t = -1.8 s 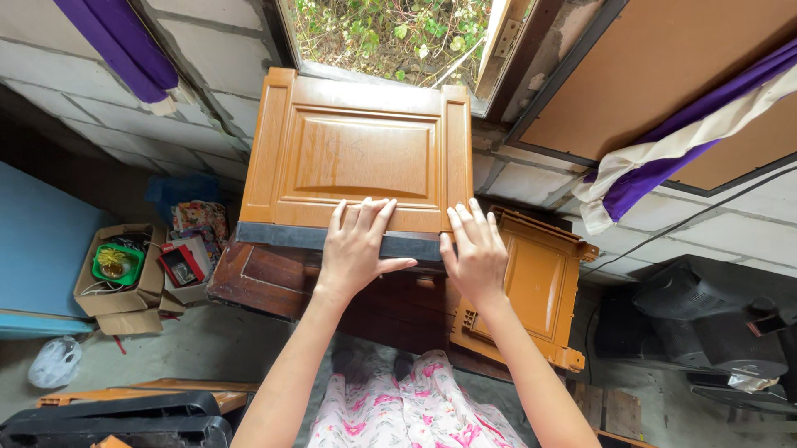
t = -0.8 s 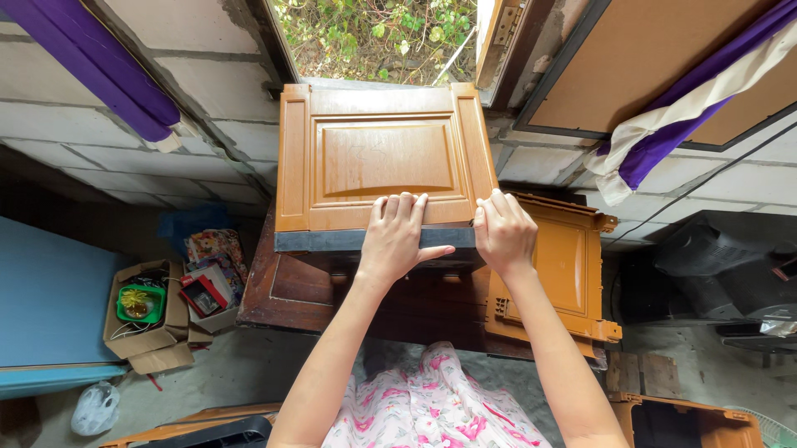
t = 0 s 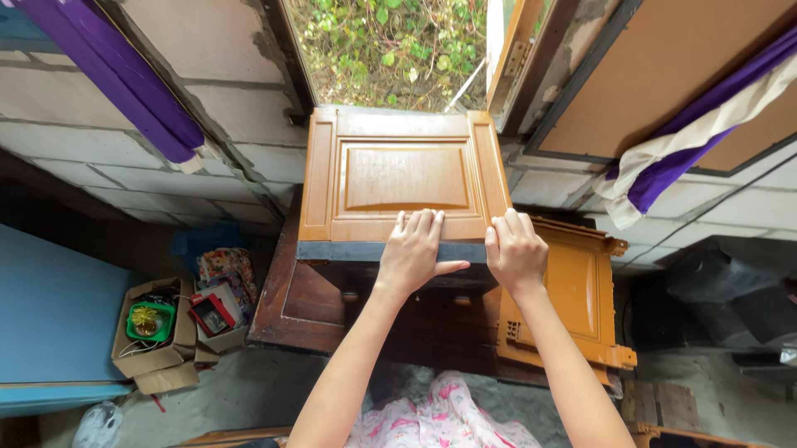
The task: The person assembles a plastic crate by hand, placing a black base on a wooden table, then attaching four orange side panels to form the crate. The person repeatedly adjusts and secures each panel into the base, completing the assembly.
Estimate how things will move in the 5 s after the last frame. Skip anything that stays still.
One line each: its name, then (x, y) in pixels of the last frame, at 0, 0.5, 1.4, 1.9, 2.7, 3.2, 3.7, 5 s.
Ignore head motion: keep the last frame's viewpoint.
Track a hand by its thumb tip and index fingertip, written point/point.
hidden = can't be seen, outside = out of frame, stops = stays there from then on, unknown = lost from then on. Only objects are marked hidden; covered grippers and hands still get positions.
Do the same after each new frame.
black plastic crate base: (371, 265) (373, 269) (374, 271) (374, 269) (447, 268) (447, 267) (454, 268) (409, 273)
left hand: (470, 267)/(435, 208) (472, 265)/(434, 209) (473, 271)/(441, 211) (471, 268)/(442, 213) (472, 274)/(443, 214) (469, 274)/(442, 214) (472, 272)/(445, 217) (346, 236)/(343, 216)
right hand: (491, 227)/(495, 225) (488, 228)/(495, 222) (497, 206)/(507, 224) (501, 207)/(507, 228) (507, 216)/(509, 230) (507, 217)/(500, 229) (510, 209)/(518, 240) (499, 232)/(504, 239)

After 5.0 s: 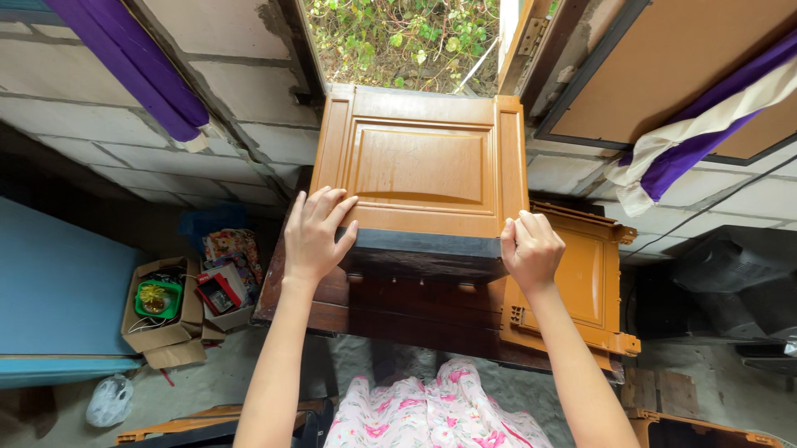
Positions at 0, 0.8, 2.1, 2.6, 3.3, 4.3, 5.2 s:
orange plastic side panel: (420, 164) (408, 168) (394, 255) (386, 305) stops
black plastic crate base: (417, 259) (413, 264) (388, 324) (393, 250) (396, 239) (411, 252) (417, 252)
left hand: (355, 220)/(351, 199) (334, 234)/(336, 207) (294, 277)/(291, 262) (307, 301)/(306, 289) (313, 292)/(312, 286) (382, 304)/(353, 296) (402, 294)/(362, 294)
right hand: (511, 220)/(515, 227) (505, 222)/(524, 200) (478, 295)/(486, 294) (454, 329)/(459, 325) (445, 320)/(451, 317) (470, 328)/(467, 315) (485, 330)/(481, 318)

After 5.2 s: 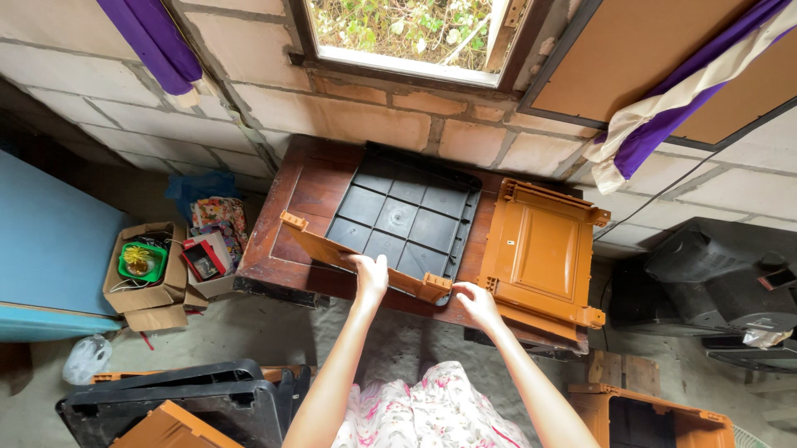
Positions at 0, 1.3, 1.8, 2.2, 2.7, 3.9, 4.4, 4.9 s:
orange plastic side panel: (362, 263) (313, 235) (308, 230) (298, 217) (292, 215) (311, 182) (315, 175) (325, 181)
black plastic crate base: (398, 217) (393, 234) (393, 229) (383, 222) (388, 235) (392, 230) stops
left hand: (381, 254)/(343, 253) (341, 259)/(302, 233) (351, 291)/(343, 255) (318, 279)/(329, 243) (302, 284)/(309, 245) (301, 237)/(302, 211) (297, 232)/(306, 209) (313, 238)/(311, 215)
right hand: (458, 295)/(455, 285) (448, 302)/(460, 281) (463, 305)/(461, 280) (459, 304)/(463, 269) (453, 306)/(456, 287) (437, 325)/(454, 298) (438, 326)/(455, 299) (438, 329)/(451, 307)

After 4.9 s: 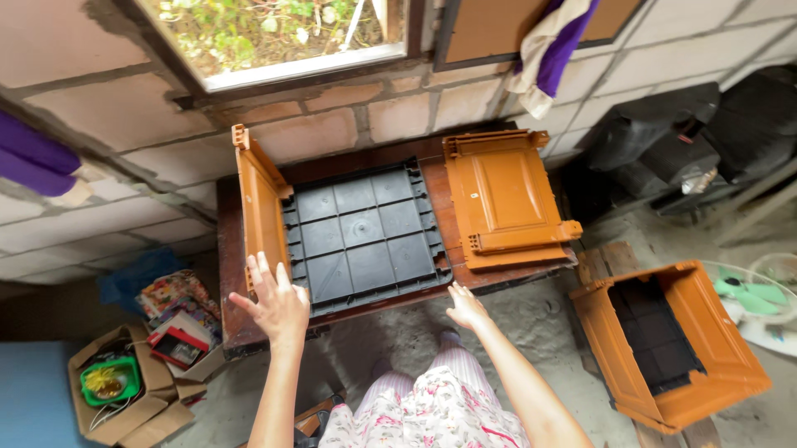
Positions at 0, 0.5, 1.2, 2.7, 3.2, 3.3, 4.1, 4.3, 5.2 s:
orange plastic side panel: (504, 193) (504, 193) (504, 193) (510, 205) (484, 219) (477, 224) (440, 253) (433, 251) (419, 264)
left hand: (292, 287)/(278, 267) (376, 302)/(369, 277) (475, 281)/(468, 250) (492, 266)/(493, 247) (458, 256)/(452, 237) (446, 257)/(440, 237) (388, 273)/(367, 257) (376, 274)/(349, 267) (361, 302)/(322, 285)
right hand: (448, 310)/(450, 284) (488, 303)/(490, 288) (567, 265)/(567, 245) (576, 261)/(576, 239) (551, 260)/(544, 253) (545, 252)/(537, 253) (485, 276)/(480, 283) (473, 272)/(469, 277) (530, 240)/(492, 243)

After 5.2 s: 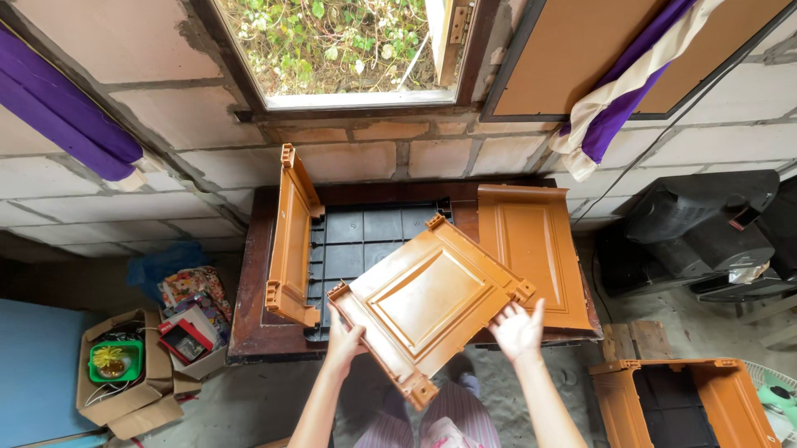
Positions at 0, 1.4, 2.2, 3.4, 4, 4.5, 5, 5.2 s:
orange plastic side panel: (427, 300) (458, 260) (446, 289) (442, 266) (451, 292) (447, 300) (454, 295) (454, 274)
left hand: (362, 328)/(328, 302) (385, 296)/(369, 267) (359, 286)/(350, 257) (395, 282)/(368, 258) (393, 293)/(378, 259) (366, 298)/(383, 268) (377, 298)/(395, 275) (377, 287)/(405, 288)
right hand: (542, 298)/(504, 293) (550, 263)/(541, 256) (561, 240)/(540, 243) (555, 285)/(543, 283) (522, 275)/(518, 248) (537, 298)/(516, 274) (517, 303)/(515, 289) (520, 297)/(520, 285)

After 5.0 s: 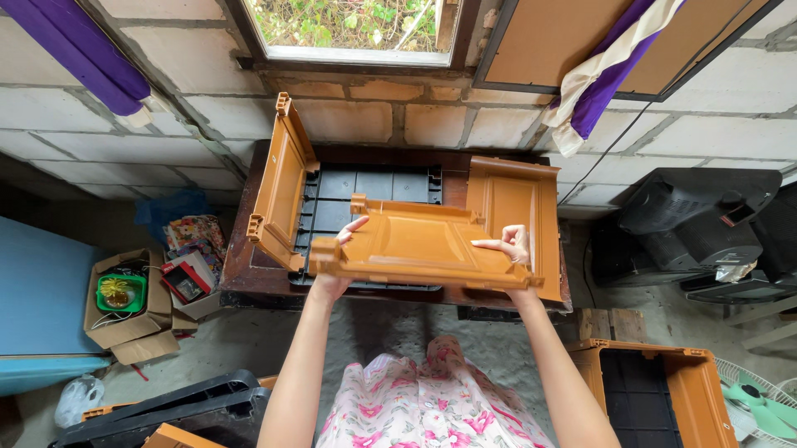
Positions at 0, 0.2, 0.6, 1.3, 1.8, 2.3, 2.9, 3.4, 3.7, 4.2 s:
orange plastic side panel: (421, 244) (423, 225) (437, 230) (435, 230) (419, 241) (420, 260) (410, 225) (422, 227) (437, 222) (457, 233)
left hand: (345, 234)/(365, 218) (347, 227)/(376, 233) (371, 234)/(368, 232) (370, 231)/(377, 229) (354, 234)/(365, 240) (363, 261)/(373, 261) (341, 228)/(355, 227) (366, 231)/(360, 206) (320, 219)/(319, 194) (276, 214)/(259, 181)
right hand: (479, 256)/(478, 241) (482, 249)/(483, 238) (498, 231)/(498, 222) (502, 233)/(517, 203) (501, 246)/(493, 219) (488, 254)/(473, 244) (487, 242)/(489, 233) (477, 233)/(477, 223) (486, 225)/(488, 223) (495, 231)/(507, 246)

